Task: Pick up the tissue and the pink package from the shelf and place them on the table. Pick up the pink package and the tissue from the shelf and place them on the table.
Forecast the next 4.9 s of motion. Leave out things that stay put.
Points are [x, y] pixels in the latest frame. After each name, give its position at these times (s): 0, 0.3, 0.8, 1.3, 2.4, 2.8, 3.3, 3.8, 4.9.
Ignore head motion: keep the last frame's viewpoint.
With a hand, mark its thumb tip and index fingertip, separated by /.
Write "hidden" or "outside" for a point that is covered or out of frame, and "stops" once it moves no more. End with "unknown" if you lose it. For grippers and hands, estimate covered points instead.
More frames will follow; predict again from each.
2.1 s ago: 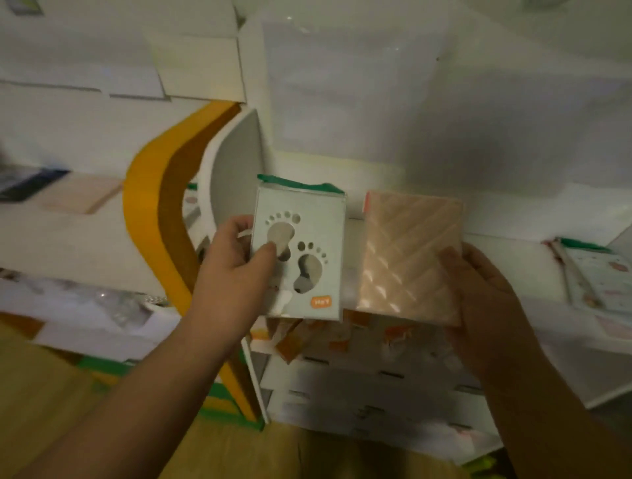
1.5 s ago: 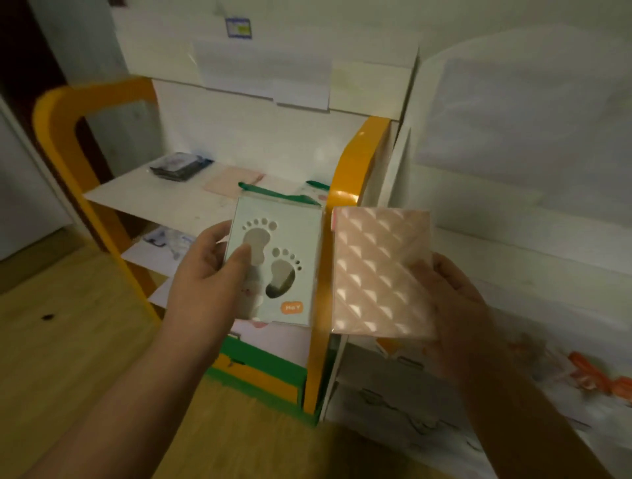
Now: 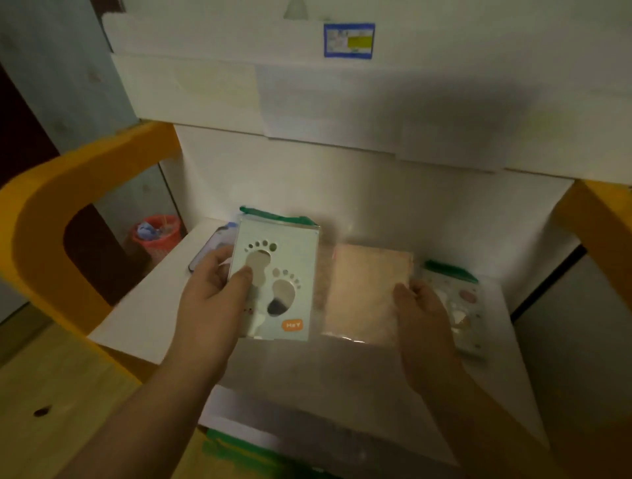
green footprint tissue pack with orange label: [275, 276] [254, 246] [250, 236] [270, 241] [441, 301] [449, 306] [457, 307] stops
pink quilted package: [367, 294] [322, 268] [307, 267] [317, 272] [317, 272] [317, 272] [317, 272] [317, 272] hidden
left hand: [244, 264]/[248, 244] [228, 235]/[233, 219] [226, 225]/[232, 211] [243, 227]/[249, 212] [425, 286]/[430, 281] [434, 298]/[417, 283] [431, 315]/[437, 283] [466, 332]/[483, 282] unknown
right hand: [401, 284]/[391, 279] [354, 259]/[351, 258] [334, 259]/[340, 267] [342, 263]/[358, 251] [491, 355]/[520, 319] [490, 362]/[518, 326] [465, 357]/[495, 321] [520, 398]/[543, 355] unknown

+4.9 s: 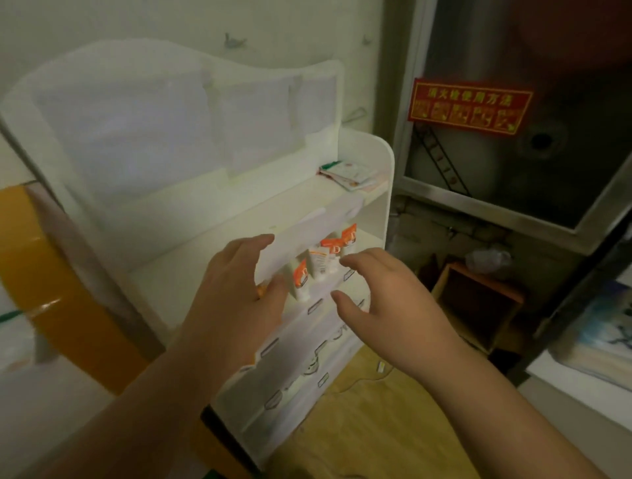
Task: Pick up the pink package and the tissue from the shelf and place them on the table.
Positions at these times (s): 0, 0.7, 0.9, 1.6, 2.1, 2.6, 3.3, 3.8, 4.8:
green tissue pack with red bear face: [348, 172] [348, 172] [348, 172] [348, 172] [344, 174] [354, 169] [371, 153] [362, 153] [310, 173]
pink quilted package: hidden hidden hidden hidden hidden [340, 151] [341, 168] [333, 167] [281, 185]
left hand: [281, 272]/[271, 230] [317, 190]/[312, 167] [320, 185]/[315, 165] [344, 161]/[338, 148] [341, 161]/[334, 150] [343, 167]/[336, 158] [357, 172]/[335, 171] [333, 172]/[327, 173] [264, 193]/[268, 193]
right hand: [332, 292]/[335, 257] [350, 198]/[355, 178] [346, 190]/[350, 171] [354, 168]/[360, 156] [347, 176]/[354, 161] [363, 157]/[363, 150] [383, 143]/[382, 140] [374, 142]/[374, 141] [328, 158]/[322, 158]

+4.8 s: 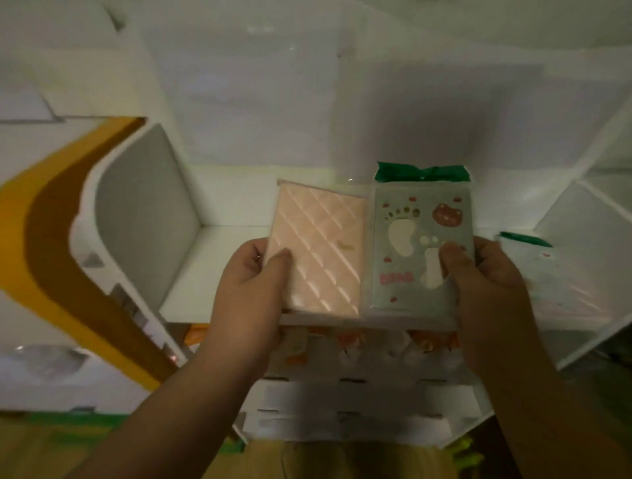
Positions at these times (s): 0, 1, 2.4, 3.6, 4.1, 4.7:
green tissue pack with red bear face: [420, 242] outside outside [31, 231] [94, 238] [106, 243]
pink quilted package: [317, 251] outside outside outside stops
left hand: [282, 249]/[293, 249] outside outside outside outside outside
right hand: [450, 245]/[440, 238] outside outside [2, 225]/[9, 223] [70, 227]/[88, 227] [69, 233]/[114, 239]

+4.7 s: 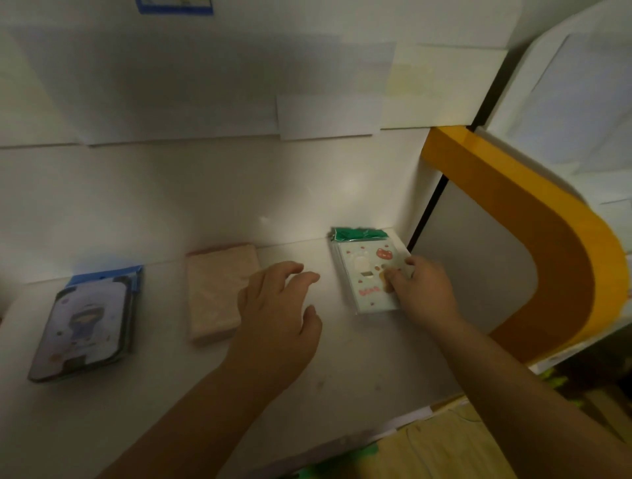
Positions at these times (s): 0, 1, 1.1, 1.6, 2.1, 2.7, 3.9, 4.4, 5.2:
green tissue pack with red bear face: [372, 271] [353, 260] [353, 260] [353, 260] hidden hidden hidden hidden hidden
left hand: [308, 308]/[315, 275] [580, 349]/[580, 294] outside outside outside outside outside outside outside
right hand: [387, 266]/[400, 263] outside outside outside outside outside outside outside outside

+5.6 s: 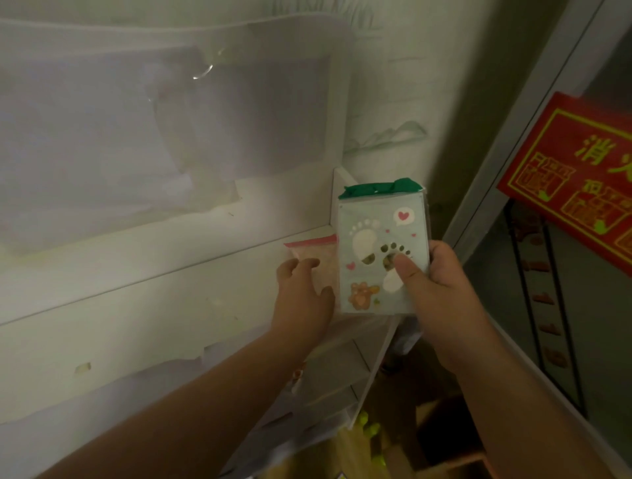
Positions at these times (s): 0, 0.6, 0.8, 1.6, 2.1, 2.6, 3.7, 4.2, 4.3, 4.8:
green tissue pack with heart and orange bear: [382, 249] [355, 255] [329, 261] [159, 321] outside hidden hidden hidden hidden hidden
pink quilted package: [316, 265] [274, 267] [238, 267] [20, 352] outside hidden hidden hidden outside outside
left hand: [333, 286]/[317, 261] [251, 268]/[253, 239] [203, 274]/[213, 242] outside unknown
right hand: [399, 251]/[406, 245] [376, 253]/[378, 246] [351, 257]/[350, 250] [194, 311]/[205, 305] outside unknown

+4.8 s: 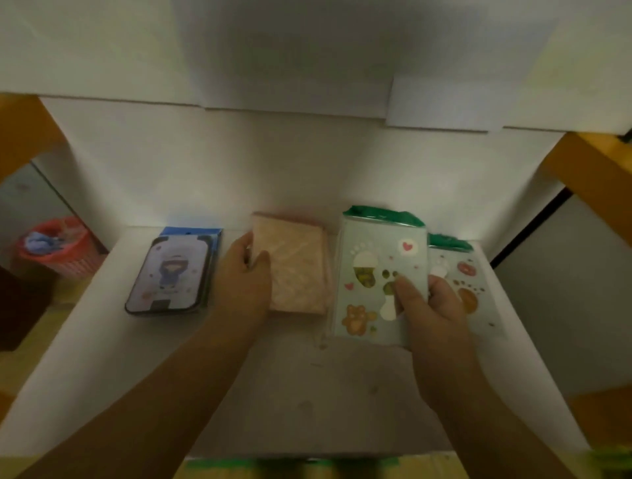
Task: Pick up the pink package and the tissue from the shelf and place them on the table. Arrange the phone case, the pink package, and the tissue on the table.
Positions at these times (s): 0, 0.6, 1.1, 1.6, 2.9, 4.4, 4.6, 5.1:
green tissue pack with heart and orange bear: [380, 278] [379, 287] [416, 293] [475, 281] [449, 282] stops
cartoon phone case packs with blue header: [174, 272] [174, 272] [174, 272] [174, 272] [174, 272] [190, 275] [184, 267] [195, 271]
left hand: [260, 252]/[252, 232] [276, 265]/[257, 245] [295, 269]/[267, 233] [353, 296]/[346, 259] [229, 296]/[218, 277] [164, 306]/[152, 259] [163, 300]/[144, 246] [178, 304]/[164, 260]
right hand: [400, 281]/[396, 277] [401, 290]/[396, 282] [438, 295]/[434, 290] [498, 275]/[505, 276] [259, 285]/[261, 256] [179, 284]/[195, 249] [173, 294]/[188, 255] [178, 299]/[193, 256]

